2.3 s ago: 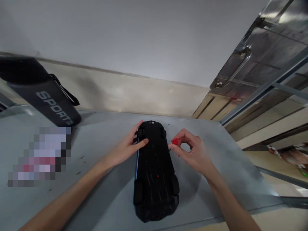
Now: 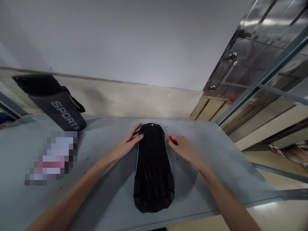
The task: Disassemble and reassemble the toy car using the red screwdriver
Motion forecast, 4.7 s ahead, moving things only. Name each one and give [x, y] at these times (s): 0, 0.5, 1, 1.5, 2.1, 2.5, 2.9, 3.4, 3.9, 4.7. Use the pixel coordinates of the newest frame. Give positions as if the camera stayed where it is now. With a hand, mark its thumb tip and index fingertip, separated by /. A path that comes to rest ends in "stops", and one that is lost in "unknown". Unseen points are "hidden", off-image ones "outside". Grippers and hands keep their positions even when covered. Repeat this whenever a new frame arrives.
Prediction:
red screwdriver: [171, 139] [170, 150] stops
right hand: [168, 139]/[176, 147] [168, 143]/[172, 149] [165, 138]/[164, 142] [166, 137]/[165, 140] [167, 137]/[165, 139] [167, 137]/[165, 140] [166, 138]/[165, 141] stops

